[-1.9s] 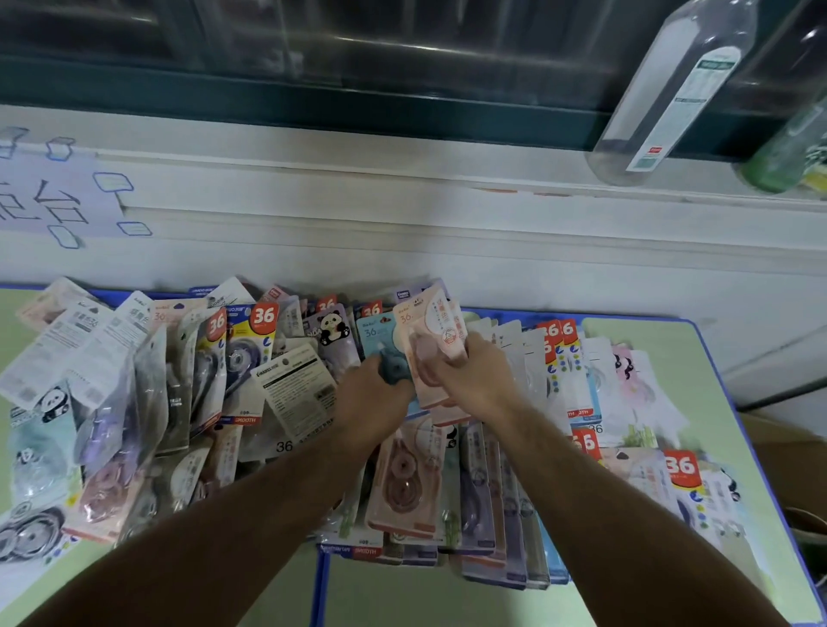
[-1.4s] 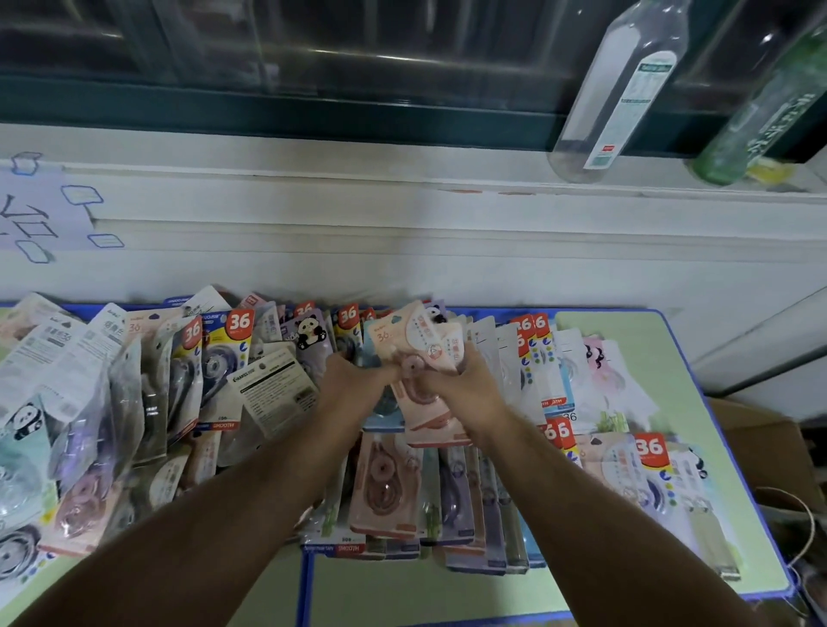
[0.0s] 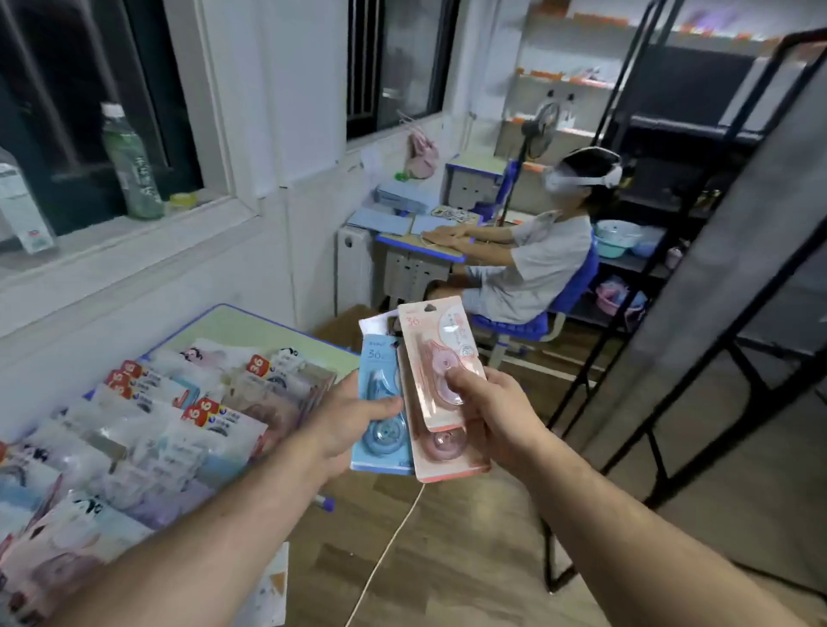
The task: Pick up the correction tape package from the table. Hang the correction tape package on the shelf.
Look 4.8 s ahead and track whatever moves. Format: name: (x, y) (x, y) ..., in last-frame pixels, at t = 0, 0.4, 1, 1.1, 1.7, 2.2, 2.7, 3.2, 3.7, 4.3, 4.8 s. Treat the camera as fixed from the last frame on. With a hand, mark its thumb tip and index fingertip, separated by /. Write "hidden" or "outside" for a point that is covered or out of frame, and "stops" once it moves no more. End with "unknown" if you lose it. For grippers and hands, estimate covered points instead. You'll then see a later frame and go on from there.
pink correction tape package: (442, 362) outside outside outside outside outside outside outside outside stops
pink correction tape package: (446, 442) (716, 560) outside outside outside outside outside outside outside outside outside
blue correction tape package: (382, 405) (593, 466) outside outside outside outside outside outside outside outside outside
purple panda correction tape package: (380, 324) (599, 372) outside outside outside outside outside outside outside outside outside
left hand: (400, 408)/(400, 384) (606, 468)/(608, 439) outside outside outside outside outside outside outside outside outside
right hand: (439, 376)/(433, 379) (692, 470)/(679, 466) outside outside outside outside outside outside outside outside outside

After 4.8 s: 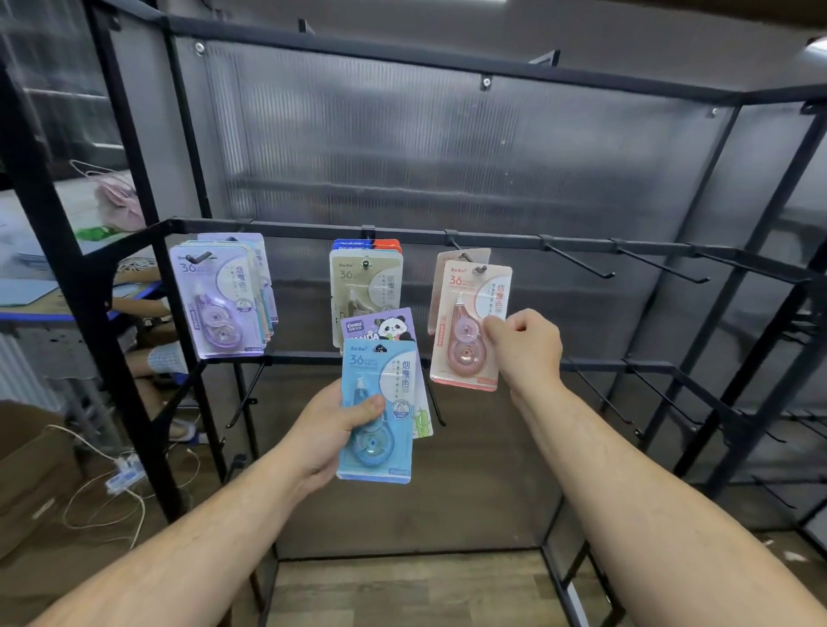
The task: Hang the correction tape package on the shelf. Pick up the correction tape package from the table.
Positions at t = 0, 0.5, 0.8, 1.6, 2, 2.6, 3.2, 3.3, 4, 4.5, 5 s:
pink correction tape package: (470, 324) (442, 282) (442, 282) (442, 282) (442, 282) (442, 282) hidden hidden hidden hidden hidden
blue correction tape package: (377, 411) (409, 403) (444, 391) (466, 319) (477, 309) hidden hidden hidden hidden hidden hidden
purple panda correction tape package: (379, 327) (396, 325) (400, 349) (381, 378) (410, 379) (478, 322) (469, 318) (462, 311) stops
left hand: (382, 402)/(389, 387) (416, 396)/(414, 381) (429, 383)/(431, 374) (377, 380)/(386, 378) (408, 383)/(415, 378) (414, 387)/(421, 383) (407, 395)/(416, 376) (408, 394)/(415, 374) (263, 509)/(253, 461) outside outside
right hand: (496, 323)/(501, 333) (433, 401)/(450, 409) (463, 390)/(471, 399) (486, 322)/(505, 341) (441, 381)/(447, 386) (509, 325)/(508, 337) (500, 324)/(510, 336) (496, 334)/(507, 347) (287, 496)/(283, 447) outside outside

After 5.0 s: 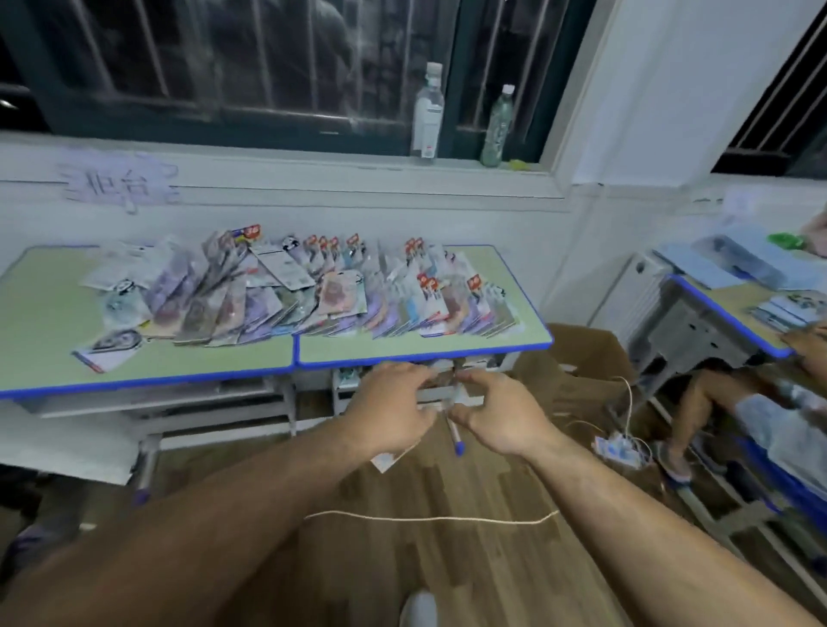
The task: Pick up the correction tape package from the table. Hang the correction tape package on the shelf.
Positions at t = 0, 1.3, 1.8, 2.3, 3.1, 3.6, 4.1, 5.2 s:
pink correction tape package: (339, 292) (341, 263) (358, 248) (402, 214) (523, 268) outside hidden hidden
teal panda correction tape package: hidden hidden hidden hidden (528, 292) outside hidden hidden
purple correction tape package: hidden hidden hidden (399, 272) (492, 371) outside hidden hidden
left hand: (437, 404)/(435, 370) (342, 282)/(338, 288) (367, 269)/(356, 274) (410, 231)/(404, 244) (540, 322)/(553, 301) outside unknown
right hand: (449, 410)/(453, 377) (357, 293)/(358, 294) (381, 270)/(378, 268) (423, 220)/(416, 243) (549, 332)/(547, 349) outside unknown

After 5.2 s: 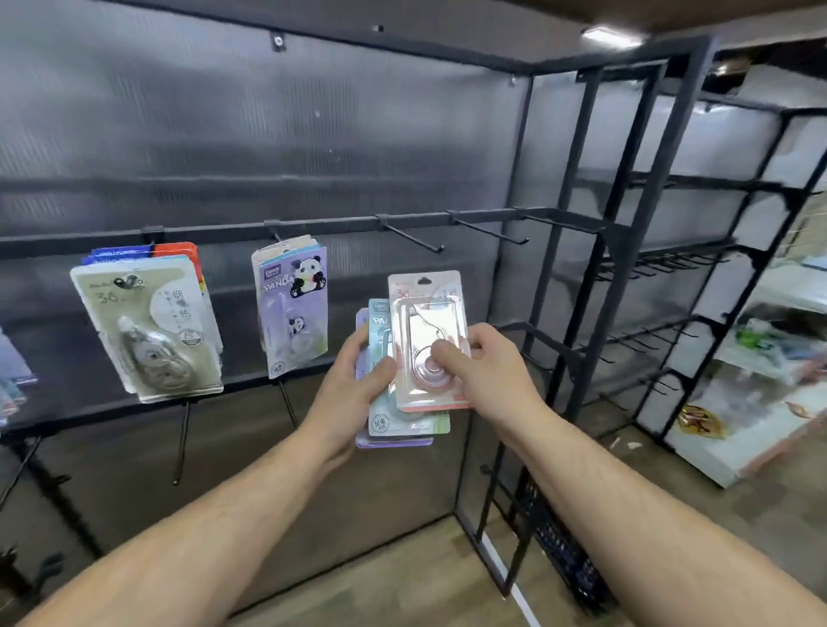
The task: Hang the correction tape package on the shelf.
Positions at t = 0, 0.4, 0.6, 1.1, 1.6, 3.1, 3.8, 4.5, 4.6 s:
pink correction tape package: (430, 341) (637, 285) (661, 277) (598, 276) (566, 238) (566, 238) (566, 238) hidden hidden
teal panda correction tape package: (385, 368) (396, 361) (398, 369) (397, 364) (399, 377) (437, 280) (437, 280) hidden hidden
purple correction tape package: (388, 441) (419, 428) (414, 441) (413, 436) (411, 453) (403, 383) (448, 306) (439, 279) (439, 279)
pink correction tape package: hidden hidden hidden hidden hidden hidden (370, 371) (375, 371) (388, 367)
left hand: (393, 365)/(388, 329) (408, 354)/(392, 330) (391, 369)/(380, 343) (399, 360)/(376, 333) (390, 374)/(377, 347) (400, 375)/(374, 345) (391, 358)/(379, 349) (390, 355)/(379, 352) (410, 352)/(393, 348)
right hand: (434, 343)/(446, 348) (452, 312)/(457, 317) (468, 301)/(471, 310) (461, 301)/(461, 311) (448, 329)/(441, 324) (440, 324)/(465, 344) (463, 295)/(470, 313) (430, 343)/(438, 358) (434, 360)/(436, 365)

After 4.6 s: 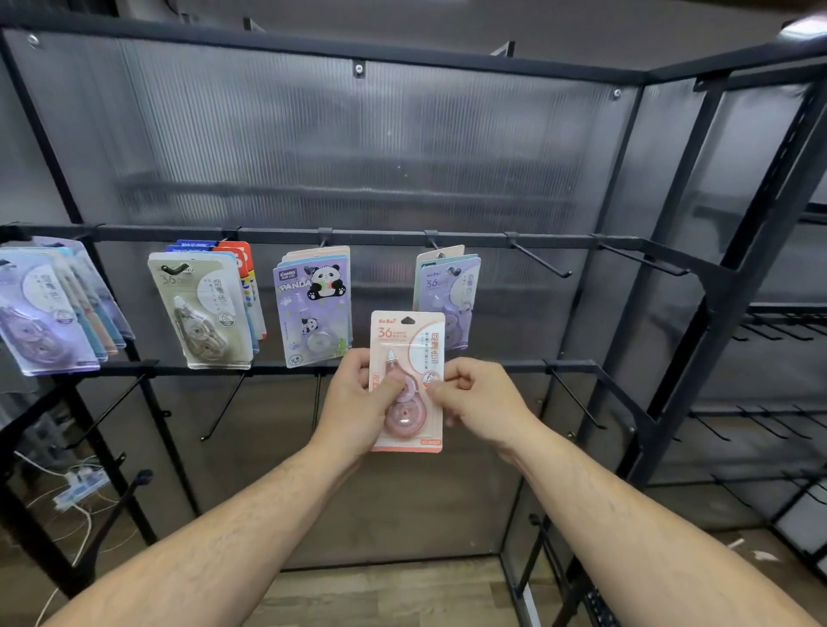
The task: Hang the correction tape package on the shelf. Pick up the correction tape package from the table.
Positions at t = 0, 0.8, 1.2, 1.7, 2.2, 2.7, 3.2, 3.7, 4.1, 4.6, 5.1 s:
pink correction tape package: (406, 381) (447, 330) (448, 330) (443, 311) stops
left hand: (405, 371)/(391, 363) (404, 385)/(401, 347) (398, 385)/(396, 346) (401, 417)/(395, 384) (155, 529)/(151, 485) outside unknown
right hand: (429, 384)/(428, 390) (472, 327)/(469, 338) (473, 329)/(474, 345) (424, 401)/(421, 396) (184, 527)/(184, 476) outside unknown

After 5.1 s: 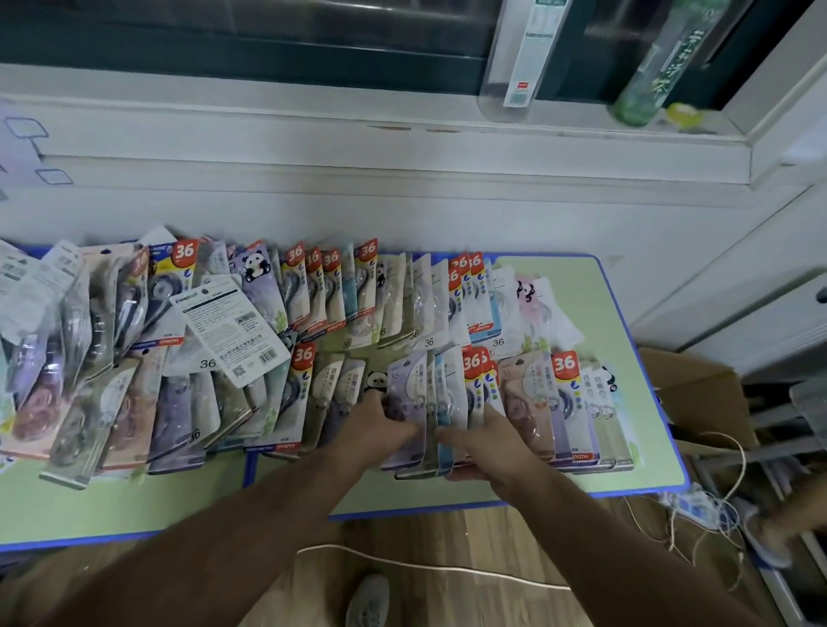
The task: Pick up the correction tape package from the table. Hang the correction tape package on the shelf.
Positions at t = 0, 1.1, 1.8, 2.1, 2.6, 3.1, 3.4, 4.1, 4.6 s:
stack of correction tape packages with purple front: (420, 408) outside hidden hidden hidden hidden hidden hidden hidden
red and blue 36 correction tape package: (474, 379) outside hidden hidden hidden hidden hidden hidden hidden
left hand: (421, 415)/(399, 407) outside unknown
right hand: (432, 438)/(437, 414) outside unknown

